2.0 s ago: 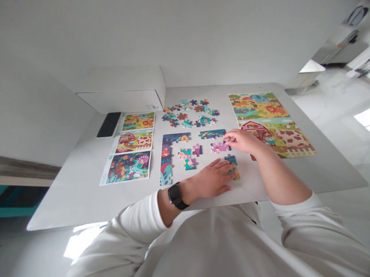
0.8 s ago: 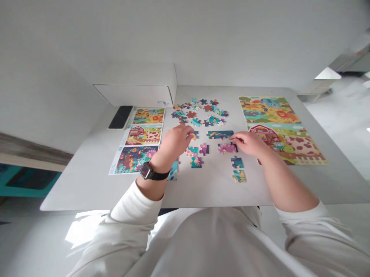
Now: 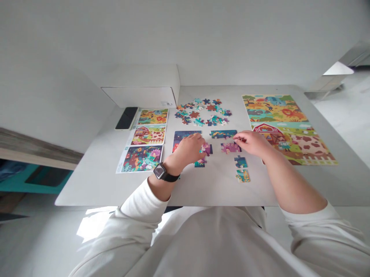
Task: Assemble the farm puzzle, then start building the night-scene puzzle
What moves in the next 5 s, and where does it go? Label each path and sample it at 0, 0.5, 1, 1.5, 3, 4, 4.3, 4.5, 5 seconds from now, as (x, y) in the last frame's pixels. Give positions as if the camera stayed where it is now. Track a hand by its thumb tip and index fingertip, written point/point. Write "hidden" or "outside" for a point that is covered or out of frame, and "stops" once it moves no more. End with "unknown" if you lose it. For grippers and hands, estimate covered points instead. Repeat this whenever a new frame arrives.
pink puzzle section: (230, 147) (230, 147) (230, 147) (230, 147) (221, 149) stops
dark purple puzzle piece: (208, 149) (218, 148) (231, 141) (240, 145) (225, 157) stops
left hand: (203, 152)/(203, 146) (214, 153)/(214, 145) (218, 155)/(219, 143) (221, 165)/(227, 153) (217, 161)/(222, 155) (217, 161)/(223, 156) (217, 162)/(223, 156) (217, 162)/(223, 156) (211, 148)/(215, 141)
right hand: (236, 140)/(232, 141) (225, 148)/(222, 144) (233, 139)/(233, 136) (238, 141)/(241, 141) (228, 156)/(226, 152) (227, 156)/(223, 154) (228, 155)/(223, 153) (233, 146)/(227, 142) (228, 155)/(223, 149)

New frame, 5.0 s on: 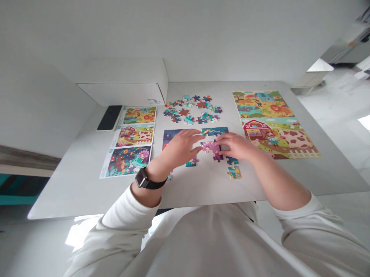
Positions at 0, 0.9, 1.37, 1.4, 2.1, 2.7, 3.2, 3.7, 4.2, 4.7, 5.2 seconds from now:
teal and pink puzzle piece: (185, 149) (184, 151) (180, 144) (180, 143) (188, 147) (200, 146) (206, 151) (207, 155) stops
left hand: (201, 147)/(206, 139) (183, 152)/(188, 144) (181, 144)/(180, 143) (180, 142)/(179, 143) (186, 144)/(184, 147) (199, 150)/(194, 152) (200, 158)/(203, 147) (200, 160)/(208, 155) stops
right hand: (219, 153)/(214, 147) (218, 146)/(214, 145) (218, 145)/(214, 146) (218, 145)/(214, 146) (218, 145)/(215, 145) (207, 148)/(209, 153) (210, 147)/(214, 152) (221, 141)/(221, 143) (219, 145)/(218, 146) (218, 154)/(212, 151) (217, 157)/(213, 158)

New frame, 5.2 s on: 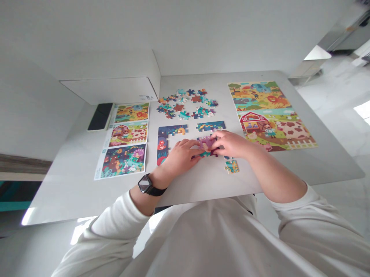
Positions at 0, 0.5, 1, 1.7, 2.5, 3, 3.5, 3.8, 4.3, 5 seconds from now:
teal, orange and purple puzzle piece: hidden hidden hidden (187, 157) (188, 148) (190, 143) (190, 145) (187, 147) (184, 148) hidden
left hand: (199, 156)/(205, 152) (198, 156)/(203, 148) (200, 157)/(203, 150) (186, 163)/(187, 154) (186, 153)/(189, 145) (189, 148)/(191, 141) (188, 149)/(191, 143) (183, 152)/(187, 147) (181, 151)/(186, 146) (191, 158)/(195, 157)
right hand: (214, 152)/(209, 153) (214, 153)/(210, 153) (213, 154)/(209, 153) (213, 154)/(205, 149) (212, 154)/(205, 149) (213, 154)/(205, 150) (213, 154)/(205, 150) (213, 154)/(205, 149) (213, 142)/(208, 138) (212, 114)/(210, 109)

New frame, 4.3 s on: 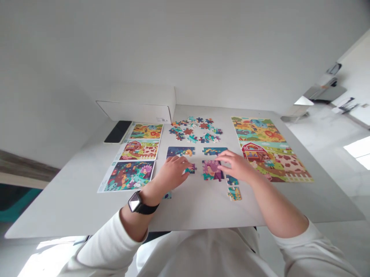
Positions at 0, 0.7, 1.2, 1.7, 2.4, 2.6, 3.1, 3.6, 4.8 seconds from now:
purple puzzle piece with white flower: (215, 138) (219, 136) (219, 136) (221, 136) (207, 165) (206, 168) (205, 161) (209, 165) (215, 193)
left hand: (187, 172)/(192, 167) (197, 179)/(201, 179) (199, 180)/(202, 180) (197, 180)/(202, 180) (204, 172)/(202, 173) (206, 175)/(203, 177) (201, 164)/(195, 169) (203, 172)/(201, 159) (212, 201)/(212, 189)
right hand: (218, 166)/(213, 162) (217, 140)/(215, 136) (216, 141)/(215, 137) (217, 143)/(217, 138) (208, 167)/(207, 160) (206, 167)/(205, 162) (210, 162)/(211, 160) (210, 165)/(212, 161) (240, 193)/(235, 188)

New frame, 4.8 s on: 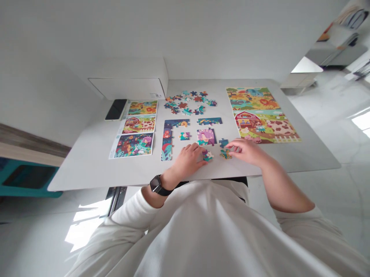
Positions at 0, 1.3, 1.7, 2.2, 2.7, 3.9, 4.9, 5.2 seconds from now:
dark teal and purple puzzle piece: (212, 103) (212, 103) (212, 103) (206, 101) (211, 101) (204, 104) hidden hidden
left hand: (206, 162)/(205, 153) (176, 123)/(177, 124) (173, 125)/(176, 126) (173, 125)/(176, 125) (175, 126)/(178, 127) stops
right hand: (229, 153)/(226, 150) (221, 120)/(219, 120) (213, 105)/(212, 104) (204, 105)/(205, 100) (208, 97)/(208, 95) (205, 106)/(201, 105) (188, 103)/(185, 98) (187, 101)/(188, 98)

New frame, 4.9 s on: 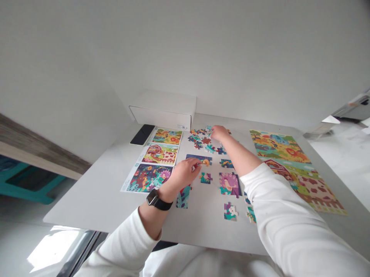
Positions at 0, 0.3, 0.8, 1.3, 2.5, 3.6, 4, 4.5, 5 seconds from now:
light teal puzzle piece: (211, 129) (211, 130) (229, 162) (226, 183) (237, 209) (244, 208) stops
left hand: (199, 166)/(202, 166) (199, 166)/(202, 166) (209, 169)/(209, 169) (224, 185)/(220, 189) (220, 214)/(225, 211) (232, 214)/(236, 211) (233, 214)/(238, 212) stops
right hand: (211, 138)/(209, 132) (212, 136)/(213, 134) (232, 159)/(235, 157) (233, 187)/(233, 180) (242, 214)/(238, 210) (258, 218)/(252, 214) (259, 217)/(252, 212) (259, 216)/(252, 214) (256, 215)/(249, 214)

